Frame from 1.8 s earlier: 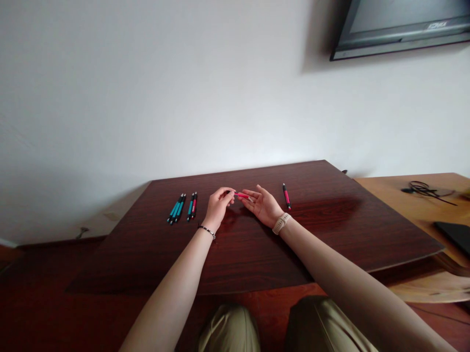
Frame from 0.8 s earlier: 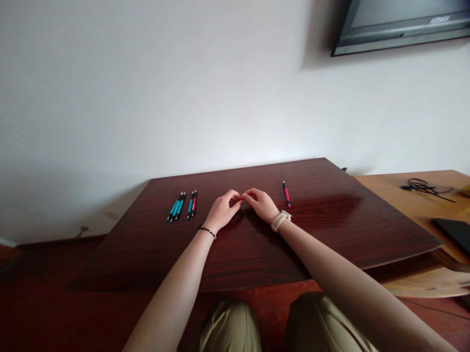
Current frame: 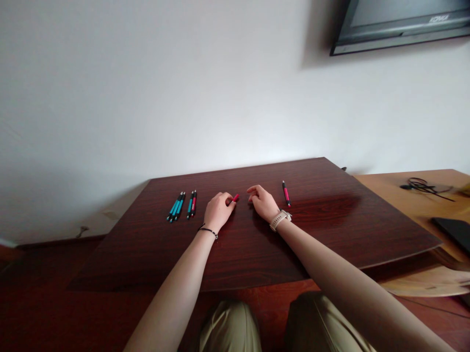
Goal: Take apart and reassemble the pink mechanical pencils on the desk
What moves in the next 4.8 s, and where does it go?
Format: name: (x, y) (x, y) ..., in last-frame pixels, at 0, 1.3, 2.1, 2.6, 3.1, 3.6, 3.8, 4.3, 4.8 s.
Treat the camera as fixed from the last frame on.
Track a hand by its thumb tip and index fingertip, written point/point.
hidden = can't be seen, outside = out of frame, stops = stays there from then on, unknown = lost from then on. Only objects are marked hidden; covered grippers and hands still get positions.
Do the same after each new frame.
left hand: (235, 203)/(234, 203) (241, 199)/(244, 198) (237, 196)/(240, 196) (239, 200)/(242, 196) (240, 202)/(243, 196) (240, 203)/(243, 196) (233, 199)/(238, 194) (229, 200)/(229, 200) (226, 200)/(226, 199)
right hand: (255, 198)/(248, 193) (241, 201)/(238, 184) (245, 197)/(243, 195) (248, 199)/(244, 195) (253, 199)/(249, 191) stops

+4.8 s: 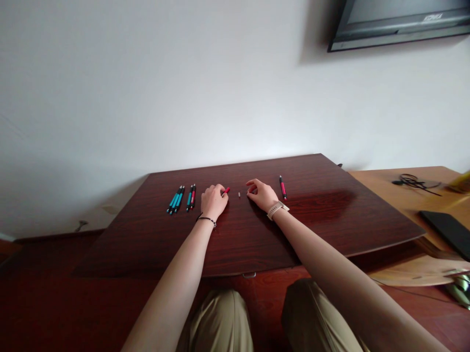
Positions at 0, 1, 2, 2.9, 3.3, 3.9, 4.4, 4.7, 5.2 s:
black pencil grip section: hidden hidden (274, 201) (257, 186) (260, 186) (259, 187) (258, 188) (260, 185) (262, 180)
thin white inner tube: hidden hidden (265, 197) (244, 185) (246, 187) (246, 187) (245, 189) (245, 186) (240, 180)
left hand: (224, 194)/(225, 193) (225, 187)/(226, 189) (222, 186)/(226, 187) (237, 187)/(238, 187) (238, 188)/(238, 188) (238, 187)/(239, 189) (239, 189)/(240, 190) (236, 185)/(237, 187) (224, 179)/(225, 181)
right hand: (250, 195)/(247, 187) (257, 182)/(253, 176) (272, 203)/(274, 203) (254, 188)/(252, 187) (255, 188)/(253, 188) (256, 188)/(253, 188) (255, 189)/(253, 189) (256, 187)/(254, 186) (260, 182)/(259, 182)

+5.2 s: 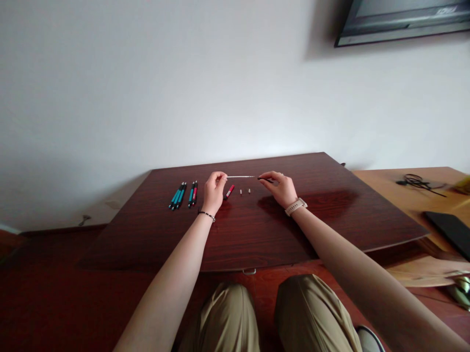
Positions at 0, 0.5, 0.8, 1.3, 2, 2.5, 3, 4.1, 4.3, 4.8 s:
black pencil grip section: (264, 178) (270, 177) (265, 178) (268, 182) (270, 183) (268, 185) (266, 188) (266, 188) (268, 183) (269, 183)
right hand: (262, 180)/(261, 180) (266, 178)/(265, 177) (264, 176)/(264, 179) (257, 184)/(256, 181) (262, 185)/(262, 185) (262, 185)/(260, 186) (262, 190)/(259, 189) (260, 190)/(256, 187) (265, 182)/(260, 183) (262, 183)/(261, 181)

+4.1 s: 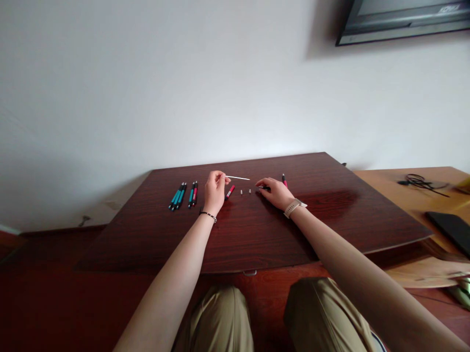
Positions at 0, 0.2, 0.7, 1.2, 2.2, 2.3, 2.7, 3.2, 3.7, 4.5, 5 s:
black pencil grip section: (267, 188) (269, 183) (270, 183) (268, 187) hidden hidden hidden hidden (267, 181) (251, 187) (252, 189)
thin white inner tube: (237, 178) (237, 177) (239, 177) (248, 181) (264, 194) (264, 194) (264, 195) (267, 195) (266, 196) hidden hidden
left hand: (224, 174)/(224, 177) (224, 174)/(224, 176) (227, 174)/(226, 177) (240, 181)/(239, 183) (235, 181)/(235, 186) (235, 181)/(235, 186) (235, 181)/(235, 186) (235, 181)/(235, 186) (239, 184)/(239, 185) (246, 187)/(246, 188) (245, 188)/(245, 189)
right hand: (261, 190)/(257, 187) (266, 182)/(261, 183) (263, 183)/(262, 181) (259, 187)/(252, 177) (267, 188)/(264, 190) (267, 188)/(264, 191) (267, 188)/(265, 191) (269, 187)/(267, 190) (267, 183)/(261, 174) (254, 189)/(250, 189) (253, 191)/(251, 190)

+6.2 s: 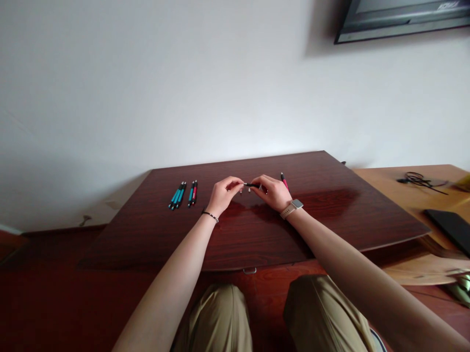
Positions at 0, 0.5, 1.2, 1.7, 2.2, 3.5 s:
black pencil grip section: (252, 185) (252, 185) (248, 188) (249, 186) (257, 179) (278, 184)
left hand: (243, 186)/(243, 185) (242, 186)/(242, 182) (241, 185)/(240, 191) (234, 182)/(233, 192) unknown
right hand: (252, 188)/(252, 187) (252, 188)/(252, 187) (249, 191)/(248, 189) (250, 189)/(249, 186) (255, 183)/(254, 181) (276, 185)/(278, 184)

